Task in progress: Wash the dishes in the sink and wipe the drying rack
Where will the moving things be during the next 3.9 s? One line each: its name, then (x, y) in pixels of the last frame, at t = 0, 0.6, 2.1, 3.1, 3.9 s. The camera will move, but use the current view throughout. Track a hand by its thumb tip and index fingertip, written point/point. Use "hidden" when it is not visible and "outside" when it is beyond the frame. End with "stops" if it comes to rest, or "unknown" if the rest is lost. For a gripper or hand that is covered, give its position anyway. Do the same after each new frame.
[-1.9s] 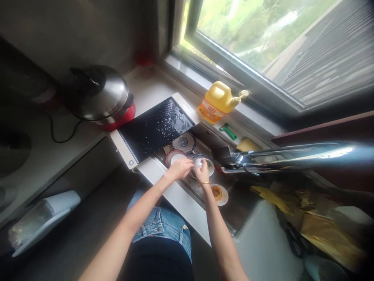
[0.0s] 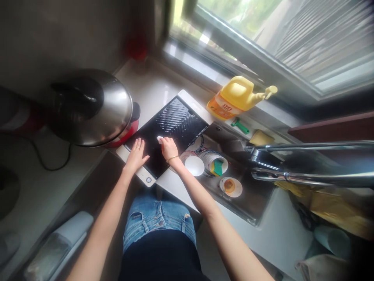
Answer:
small white wipe: (160, 140) (153, 130) (151, 129) (165, 160) (182, 131)
left hand: (147, 155)/(144, 140) (144, 148)/(141, 139) (146, 146)/(141, 138) stops
right hand: (164, 146)/(159, 146) (156, 134)/(152, 133) (153, 132)/(148, 130) (170, 160)/(164, 160) (183, 136)/(178, 131)

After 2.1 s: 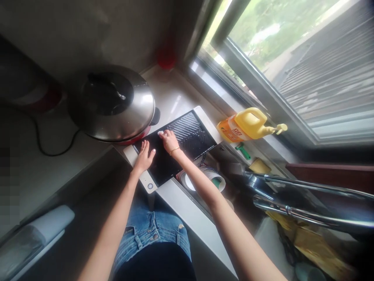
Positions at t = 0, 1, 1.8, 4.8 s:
black tray with white ends: (172, 148) (172, 148) (172, 148) outside
small white wipe: (161, 133) (169, 167) (191, 143) (241, 189)
left hand: (154, 150)/(149, 141) (156, 149)/(148, 141) (156, 150)/(147, 140) (278, 279)/(252, 256)
right hand: (163, 137)/(157, 134) (174, 169)/(167, 168) (192, 148)/(187, 142) (237, 188)/(238, 185)

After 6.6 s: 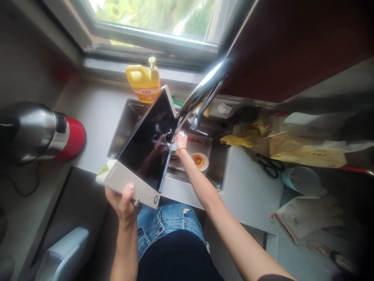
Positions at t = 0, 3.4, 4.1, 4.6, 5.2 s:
black tray with white ends: (143, 148) (136, 152) (138, 149) (134, 159) (117, 170)
small white wipe: hidden (147, 138) (162, 138) (150, 136) (122, 131)
left hand: (132, 181)/(120, 168) (125, 187)/(106, 174) (125, 183)/(109, 170) (117, 201)/(96, 187) (105, 205)/(85, 194)

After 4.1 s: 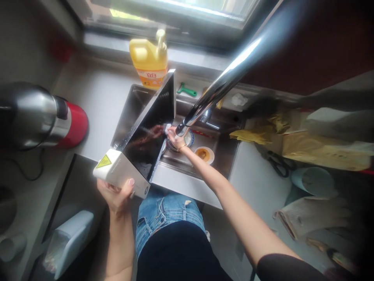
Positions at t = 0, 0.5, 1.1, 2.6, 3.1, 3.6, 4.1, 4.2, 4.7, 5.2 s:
black tray with white ends: (145, 140) (139, 151) (122, 162) (89, 170) (76, 170) (74, 172) (72, 173) (74, 174) (75, 177) hidden
small white wipe: (168, 129) (157, 126) (129, 120) (207, 128) (168, 135) (122, 144) (93, 152) (93, 149) (101, 129) (99, 174)
left hand: (131, 176)/(114, 161) (123, 194)/(100, 178) (110, 198)/(90, 185) (74, 212)/(59, 206) (61, 209)/(45, 202) (60, 209)/(47, 202) (51, 212)/(41, 204) (52, 211)/(42, 203) (40, 216)/(37, 207) unknown

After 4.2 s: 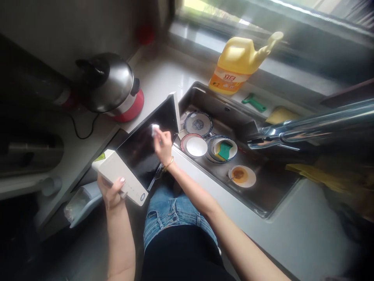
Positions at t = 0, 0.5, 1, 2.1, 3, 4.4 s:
black tray with white ends: (142, 148) (134, 150) hidden hidden (124, 146) (129, 143)
small white wipe: (155, 130) (160, 113) (145, 154) (119, 165) (148, 163) (173, 123)
left hand: (123, 174)/(113, 163) (107, 173)/(101, 164) unknown
right hand: (154, 138)/(150, 129) (158, 116)/(154, 111) (149, 158)/(143, 156) (121, 170)/(112, 163) (149, 173)/(142, 169) (174, 125)/(172, 121)

